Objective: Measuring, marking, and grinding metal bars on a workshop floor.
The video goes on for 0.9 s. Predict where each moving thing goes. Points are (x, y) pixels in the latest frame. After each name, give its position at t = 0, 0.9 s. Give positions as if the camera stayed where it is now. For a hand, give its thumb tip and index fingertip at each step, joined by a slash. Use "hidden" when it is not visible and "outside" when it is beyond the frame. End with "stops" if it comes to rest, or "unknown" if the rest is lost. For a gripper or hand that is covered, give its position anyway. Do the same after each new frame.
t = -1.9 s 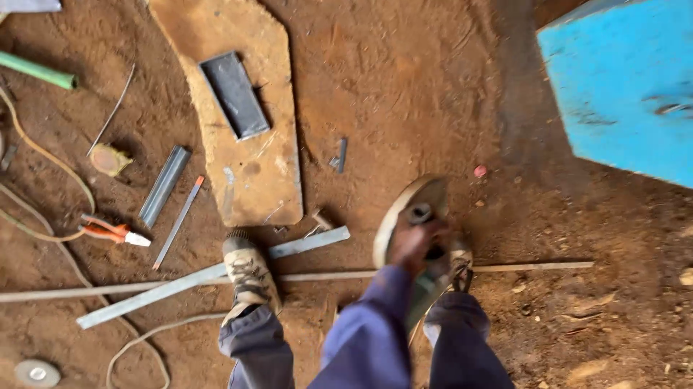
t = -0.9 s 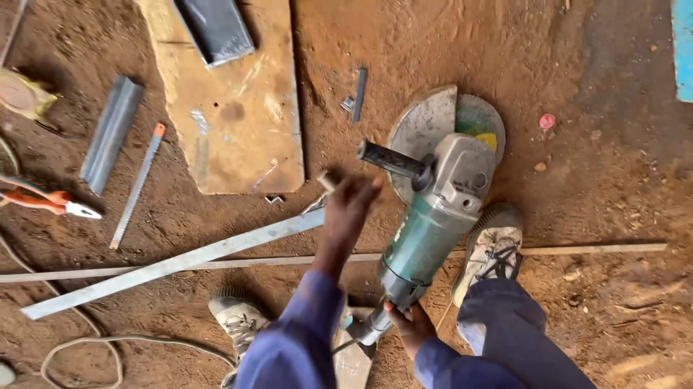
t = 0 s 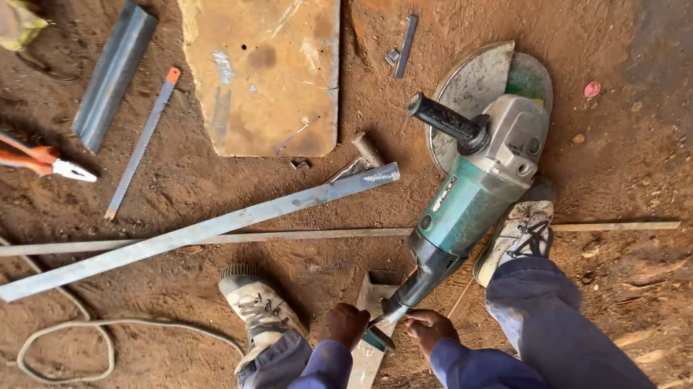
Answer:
left hand: (361, 316)/(355, 324) (330, 276)/(330, 287)
right hand: (410, 322)/(407, 314) (376, 303)/(380, 303)

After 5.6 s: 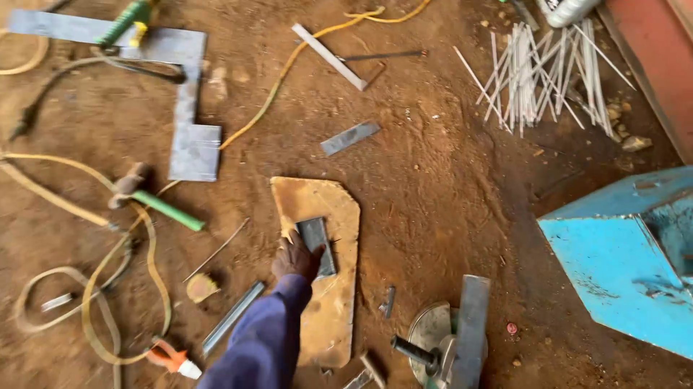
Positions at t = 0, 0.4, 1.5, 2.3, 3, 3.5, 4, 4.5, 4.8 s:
long flat steel bar: hidden hidden (380, 292) (347, 282) (324, 230) (401, 271) (365, 273) (339, 274) (340, 276)
dark rectangular metal tray plate: (317, 246) (320, 259) (306, 272) (306, 277) (289, 280) (294, 285) (325, 245) (322, 236) (324, 235)
small dark metal strip: hidden hidden hidden (287, 251) (265, 257) hidden hidden hidden hidden
left hand: (325, 246)/(291, 234) (329, 234)/(308, 227) (292, 266)/(290, 244) (280, 258)/(285, 254) (261, 263)/(263, 258) (269, 287)/(283, 254) (320, 223)/(333, 223) (299, 213)/(327, 191) (315, 201)/(326, 199)

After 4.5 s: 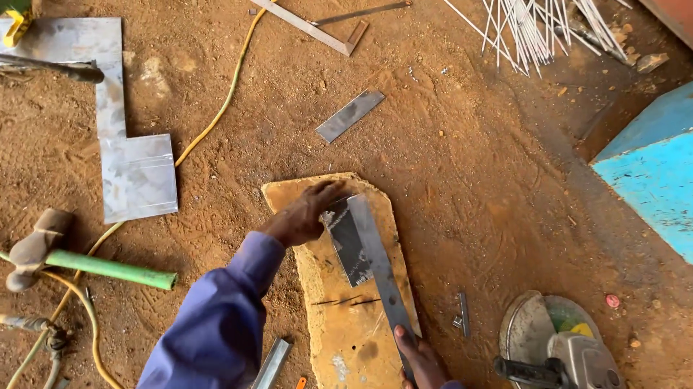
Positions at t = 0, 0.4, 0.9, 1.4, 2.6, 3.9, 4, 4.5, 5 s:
left hand: (311, 221)/(342, 181) (327, 199)/(340, 195) (331, 197)/(341, 191) (334, 202)/(340, 195) (338, 208)/(342, 197) (331, 204)/(342, 195) (332, 204)/(341, 196) (329, 208)/(344, 198) (324, 210)/(343, 197)
right hand: (400, 324)/(389, 340) (395, 349)/(395, 336) (390, 327)/(382, 344) (385, 322)/(379, 344) stops

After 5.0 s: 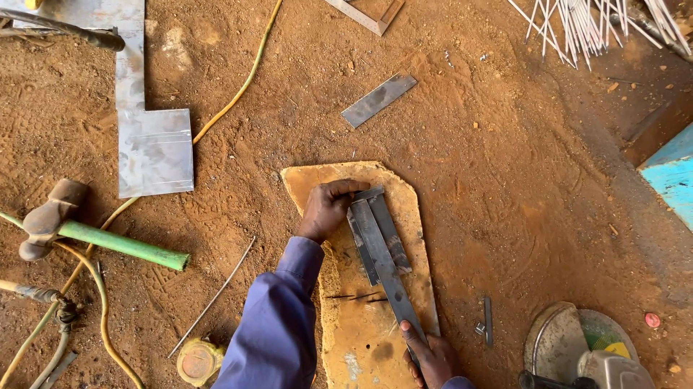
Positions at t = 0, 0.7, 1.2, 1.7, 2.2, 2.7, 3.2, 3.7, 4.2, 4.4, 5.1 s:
left hand: (345, 200)/(367, 187) (352, 196)/(364, 187) (357, 197)/(364, 187) (354, 191)/(357, 172) (355, 194)/(362, 180) (356, 192)/(352, 184) (362, 201)/(358, 191) (358, 202)/(357, 193) stops
right hand: (403, 320)/(401, 342) (406, 319)/(400, 341) (408, 319)/(397, 334) (405, 316)/(401, 345) (410, 320)/(404, 355) (415, 321)/(402, 351) (412, 327)/(404, 354) (407, 333)/(405, 360) stops

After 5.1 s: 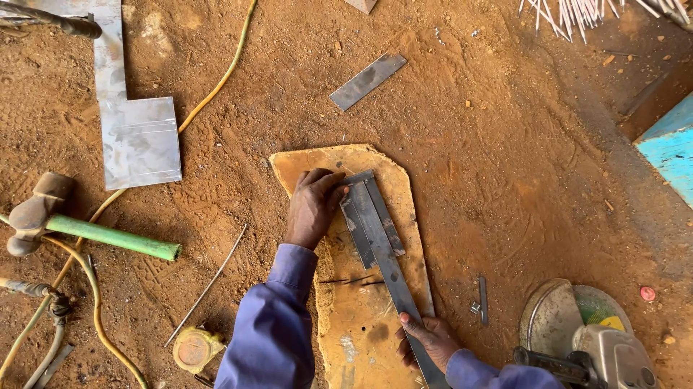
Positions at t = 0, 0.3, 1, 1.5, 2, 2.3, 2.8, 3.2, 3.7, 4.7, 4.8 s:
long flat steel bar: (394, 281) (395, 280) (394, 279) (395, 279) (394, 278) (394, 279) (386, 263) (385, 257) stops
small dark metal strip: (356, 177) (357, 177) (330, 171) (333, 168) (332, 161) stops
left hand: (347, 187)/(345, 175) (344, 186)/(345, 174) (321, 179)/(316, 174) (350, 191)/(351, 183) (373, 221)/(354, 206) (370, 219)/(348, 217) (361, 189)/(338, 191) (355, 180)/(334, 183) stops
right hand: (403, 315)/(399, 338) (403, 314)/(398, 338) (401, 314)/(397, 337) (402, 313)/(397, 337) (401, 313)/(398, 338) (401, 313)/(398, 338) (387, 289)/(385, 308) (385, 274)/(383, 300) stops

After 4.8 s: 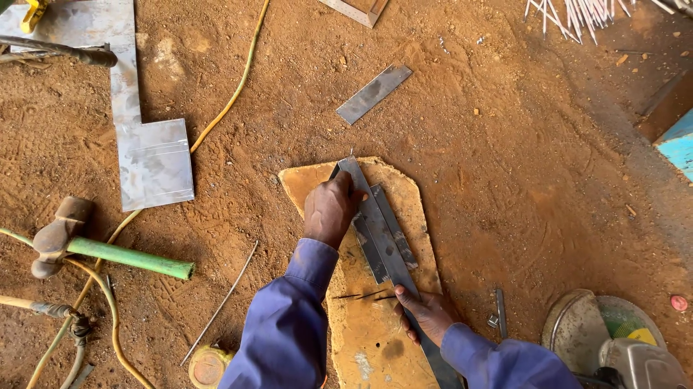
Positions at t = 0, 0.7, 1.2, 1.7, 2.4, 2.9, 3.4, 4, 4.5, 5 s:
long flat steel bar: (398, 270) (399, 271) (399, 271) (402, 276) (409, 287) stops
left hand: (364, 196)/(345, 195) (365, 196)/(346, 197) (373, 208)/(351, 208) (377, 214)/(358, 214) (389, 241)/(370, 243) stops
right hand: (397, 285)/(398, 314) (397, 286)/(397, 314) (397, 285)/(397, 314) (401, 293)/(401, 321) (417, 321)/(421, 354) (415, 323)/(418, 353) (411, 319)/(414, 345) (423, 314)/(450, 354) (420, 314)/(451, 352) (418, 291)/(428, 304)

